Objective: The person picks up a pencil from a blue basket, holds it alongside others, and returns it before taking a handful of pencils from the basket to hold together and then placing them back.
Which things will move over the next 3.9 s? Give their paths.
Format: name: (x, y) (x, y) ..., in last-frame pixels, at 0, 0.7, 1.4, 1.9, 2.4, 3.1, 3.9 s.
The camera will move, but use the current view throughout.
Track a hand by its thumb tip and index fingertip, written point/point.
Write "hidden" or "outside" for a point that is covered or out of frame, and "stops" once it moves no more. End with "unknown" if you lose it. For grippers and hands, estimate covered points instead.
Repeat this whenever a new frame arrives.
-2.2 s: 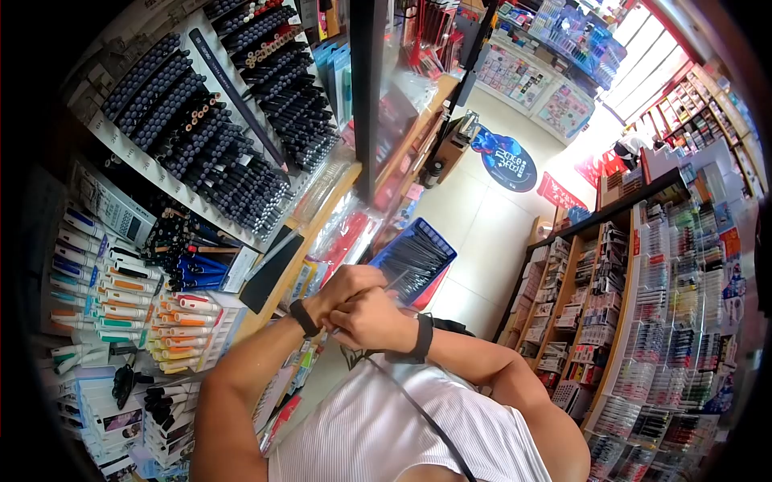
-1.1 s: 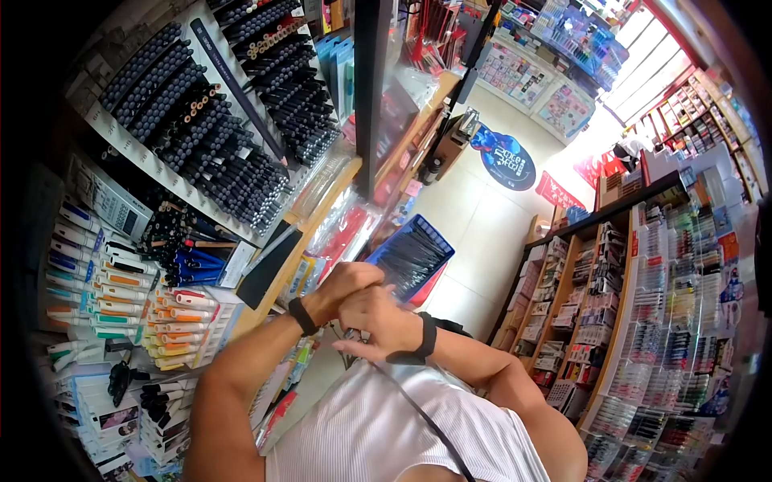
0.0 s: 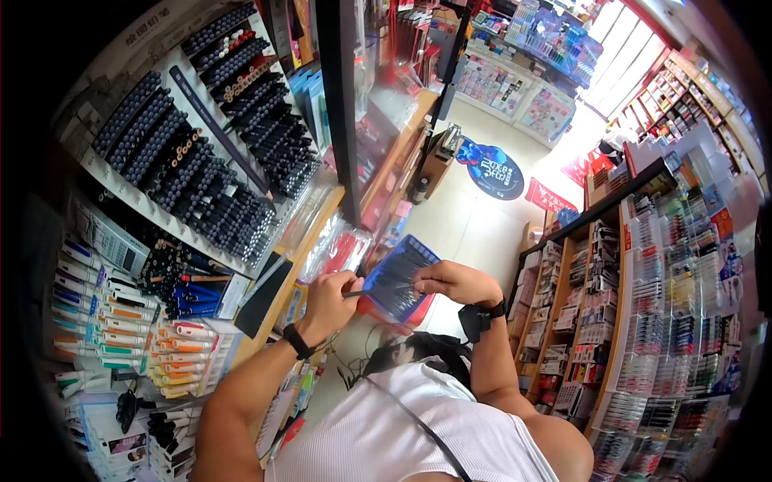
dark drawing pencil: (385, 289) (402, 270) (389, 265) hidden hidden hidden hidden
left hand: (363, 280)/(355, 287) (370, 291)/(364, 293) (379, 301)/(378, 273) (381, 323)/(387, 303) (377, 307)/(385, 287) (378, 303)/(382, 278) (378, 303)/(380, 271)
right hand: (418, 285)/(417, 289) (442, 245)/(445, 244) (403, 258)/(404, 256) (344, 334)/(340, 322) (354, 314)/(351, 306) (364, 311)/(354, 301) (367, 311)/(352, 299)

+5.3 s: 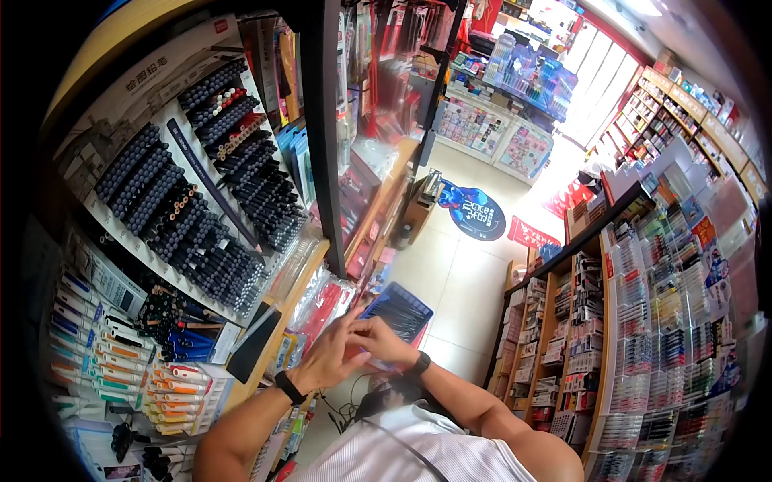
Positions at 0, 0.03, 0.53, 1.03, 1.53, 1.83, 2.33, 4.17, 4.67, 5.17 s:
dark drawing pencil: (359, 321) (358, 323) (356, 357) (350, 356) (388, 312) (394, 294) hidden hidden hidden hidden
left hand: (366, 350)/(360, 313) (366, 349)/(359, 311) (359, 368)/(354, 364) (380, 394)/(383, 374) (382, 392)/(387, 369) (372, 383)/(372, 364) unknown
right hand: (345, 335)/(341, 336) (345, 330)/(341, 333) (350, 308)/(362, 333) (344, 300)/(357, 315) (393, 273)/(396, 290) (374, 295)/(373, 289) (298, 386)/(309, 374) (310, 369)/(321, 365) unknown

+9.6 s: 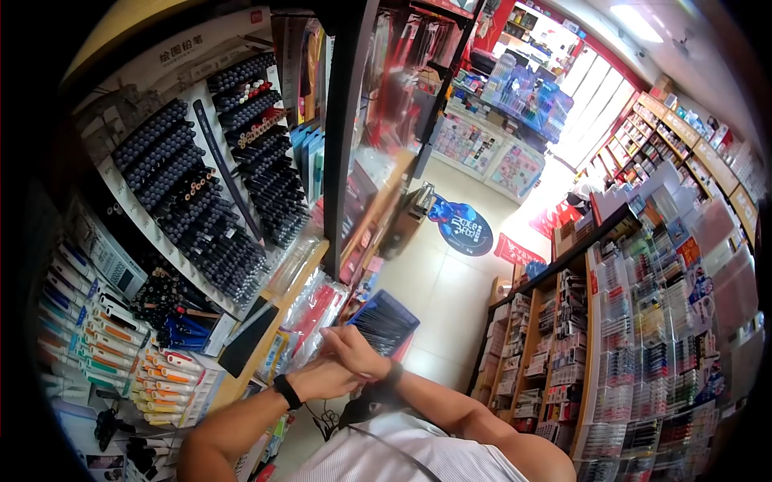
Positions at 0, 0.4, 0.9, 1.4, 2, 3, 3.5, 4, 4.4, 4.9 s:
left hand: (361, 383)/(368, 371) (357, 377)/(351, 365) (364, 368)/(364, 352) (362, 368)/(363, 354) (361, 364)/(364, 352) (363, 369)/(357, 364) (366, 372)/(347, 372) (361, 359)/(342, 362) stops
right hand: (323, 324)/(336, 345) (351, 306)/(344, 325) (369, 291)/(358, 303) (376, 298)/(358, 305) (375, 301)/(365, 306) (367, 301)/(352, 308) (362, 308)/(356, 318) (350, 326)/(345, 323) stops

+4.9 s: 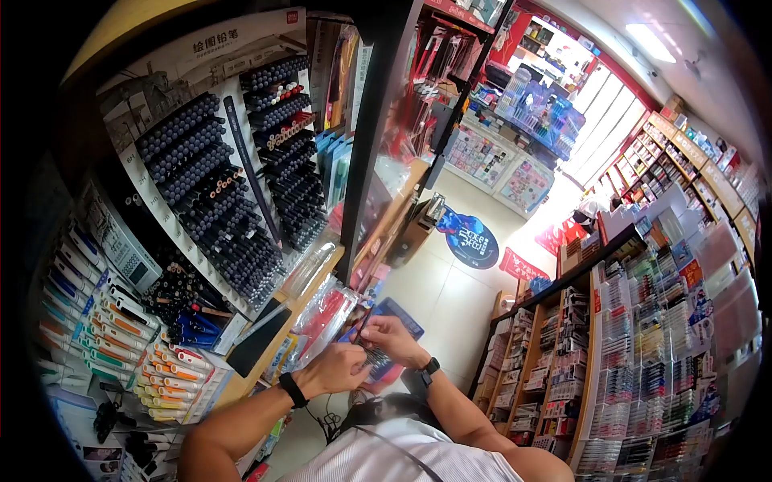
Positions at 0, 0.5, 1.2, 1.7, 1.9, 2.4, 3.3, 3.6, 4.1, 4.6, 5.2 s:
dark drawing pencil: (361, 330) (360, 328) (361, 329) (360, 328) (362, 331) (362, 328) (350, 327) (358, 325) (382, 311) (380, 297) (378, 295)
left hand: (369, 365)/(350, 366) (370, 368)/(351, 369) (369, 367)/(351, 369) (369, 366)/(351, 369) (370, 367)/(351, 370) (369, 366)/(350, 369) (365, 371)/(350, 369) (366, 369)/(358, 365) (363, 353)/(357, 350) (357, 337)/(357, 303) (352, 334)/(343, 294)
right hand: (362, 329)/(360, 331) (357, 330)/(354, 330) (358, 331)/(356, 332) (356, 329)/(359, 330) (360, 333)/(363, 333) (360, 333)/(356, 330) (366, 312)/(359, 313) (371, 317)/(368, 317) (420, 289)/(410, 286) (417, 289)/(406, 284) (408, 293)/(398, 286)

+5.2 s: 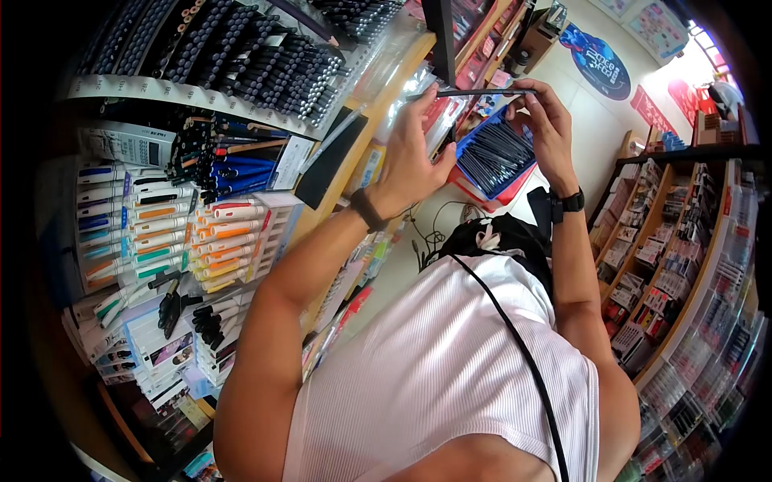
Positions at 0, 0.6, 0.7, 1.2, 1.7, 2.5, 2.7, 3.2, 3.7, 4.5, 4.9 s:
dark drawing pencil: (484, 92) (459, 87) (455, 87) (478, 55) (380, 74) (314, 73) (303, 73) hidden hidden hidden hidden
left hand: (449, 144)/(431, 89) (439, 137)/(413, 82) (439, 136)/(408, 80) (443, 138)/(391, 78) (451, 149)/(415, 87) (462, 167)/(457, 132) (461, 165)/(457, 138) (457, 177)/(456, 141) (440, 188)/(447, 159) (429, 194)/(435, 165) (437, 191)/(440, 162)
right hand: (528, 93)/(513, 82) (525, 91)/(517, 84) (524, 92)/(515, 85) (547, 84)/(540, 76) (452, 89)/(447, 72) (336, 77)/(323, 68) (320, 75)/(307, 69) (317, 84)/(309, 74) (500, 163)/(502, 160) (496, 177)/(497, 179) (500, 177)/(502, 177)

